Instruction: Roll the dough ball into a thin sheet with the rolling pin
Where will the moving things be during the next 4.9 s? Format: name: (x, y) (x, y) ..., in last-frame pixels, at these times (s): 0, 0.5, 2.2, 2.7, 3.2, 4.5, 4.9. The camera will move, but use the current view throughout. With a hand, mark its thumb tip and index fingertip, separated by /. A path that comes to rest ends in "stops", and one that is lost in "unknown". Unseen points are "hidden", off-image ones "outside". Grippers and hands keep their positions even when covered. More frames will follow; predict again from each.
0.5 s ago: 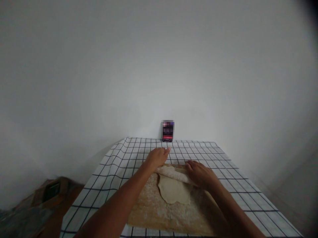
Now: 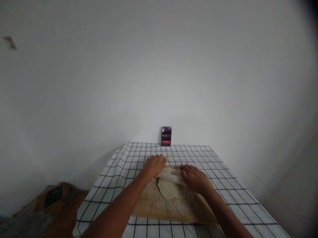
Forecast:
floured wooden rolling pin: (172, 178) (171, 185) (172, 190) (174, 178) (174, 183) (175, 172) (174, 174)
left hand: (166, 160)/(165, 161) (162, 168)/(164, 165) (163, 180)/(167, 172) (165, 163)/(166, 162) (165, 171)/(167, 164) (169, 154)/(166, 161) (166, 162)/(166, 162)
right hand: (185, 175)/(181, 173) (184, 184)/(182, 178) (183, 187)/(183, 180) (183, 169)/(183, 171) (185, 178)/(184, 177) unknown

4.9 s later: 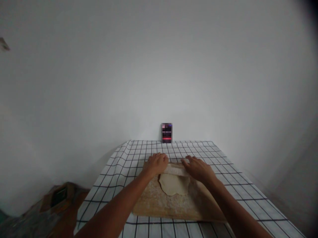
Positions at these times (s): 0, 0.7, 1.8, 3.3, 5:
floured wooden rolling pin: (175, 171) (177, 169) (175, 167) (174, 165) (172, 191)
flattened pale dough sheet: (173, 181) (173, 181) (173, 181) (173, 181) (171, 173)
right hand: (185, 165)/(182, 163) (182, 157)/(185, 165) (185, 158)/(185, 162) (186, 156)/(186, 161) (179, 201)/(187, 200)

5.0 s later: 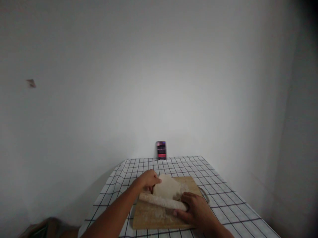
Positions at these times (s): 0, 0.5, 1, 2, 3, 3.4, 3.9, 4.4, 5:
floured wooden rolling pin: (168, 203) (168, 188) (170, 188) (170, 189) (169, 188) (171, 202) (168, 187) (168, 193) (168, 189)
left hand: (162, 182)/(157, 183) (163, 177)/(164, 176) (163, 179)/(163, 174) (163, 177)/(163, 173) (162, 177)/(162, 175) (162, 201)/(162, 185) (159, 179)/(162, 175) (159, 190)/(162, 182) (160, 182)/(160, 175)
right hand: (175, 211)/(182, 211) (177, 180)/(182, 189) (180, 183)/(176, 180) (178, 182)/(175, 179) (179, 182)/(175, 180) (181, 203)/(178, 194) (178, 178)/(176, 179) (177, 180)/(174, 180) (175, 179)/(174, 183)

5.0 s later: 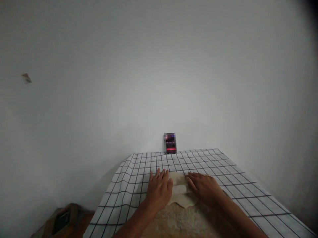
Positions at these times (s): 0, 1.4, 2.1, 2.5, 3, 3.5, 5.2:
floured wooden rolling pin: (180, 189) (180, 187) (181, 196) (182, 191) (184, 194) (182, 185) (183, 185)
left hand: (170, 181)/(169, 173) (169, 182)/(167, 174) (167, 181)/(169, 174) (168, 180)/(169, 174) (171, 182)/(171, 174) (170, 175)/(170, 174) (173, 175)/(171, 172)
right hand: (188, 179)/(186, 181) (187, 172)/(189, 179) (195, 195)/(195, 193) (192, 179)/(191, 179) (197, 189)/(193, 184) (186, 168)/(186, 172) unknown

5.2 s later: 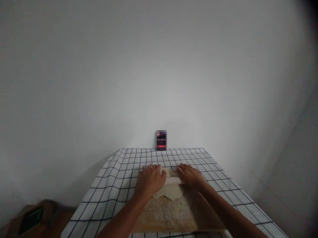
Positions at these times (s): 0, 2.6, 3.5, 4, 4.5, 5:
floured wooden rolling pin: (171, 180) (172, 178) (170, 208) (167, 224) (167, 226) (167, 223)
left hand: (163, 171)/(161, 168) (165, 165)/(163, 161) (152, 189)/(156, 185) (165, 183)/(160, 175) unknown

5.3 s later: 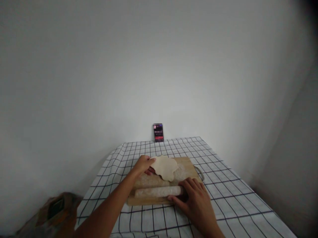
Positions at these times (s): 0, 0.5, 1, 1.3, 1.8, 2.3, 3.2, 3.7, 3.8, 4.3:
floured wooden rolling pin: (161, 192) (162, 193) (167, 176) (167, 171) (170, 179) (168, 174) (169, 177) (168, 171) (169, 171) (171, 180)
left hand: (160, 160)/(155, 164) (151, 170)/(147, 178) (158, 165)/(159, 162) (156, 161)/(157, 159) (159, 173)/(160, 165) (158, 164)/(159, 158) (160, 168)/(161, 160) (159, 163)/(157, 157) (159, 163)/(157, 157) (162, 174)/(162, 164)
right hand: (170, 197)/(178, 190) (171, 197)/(178, 190) (174, 168)/(181, 173) (175, 159)/(176, 161) (182, 172)/(179, 171) (176, 161)/(174, 161) (179, 169)/(176, 164) (172, 156)/(170, 155) (174, 158)/(172, 156) (181, 174)/(178, 171)

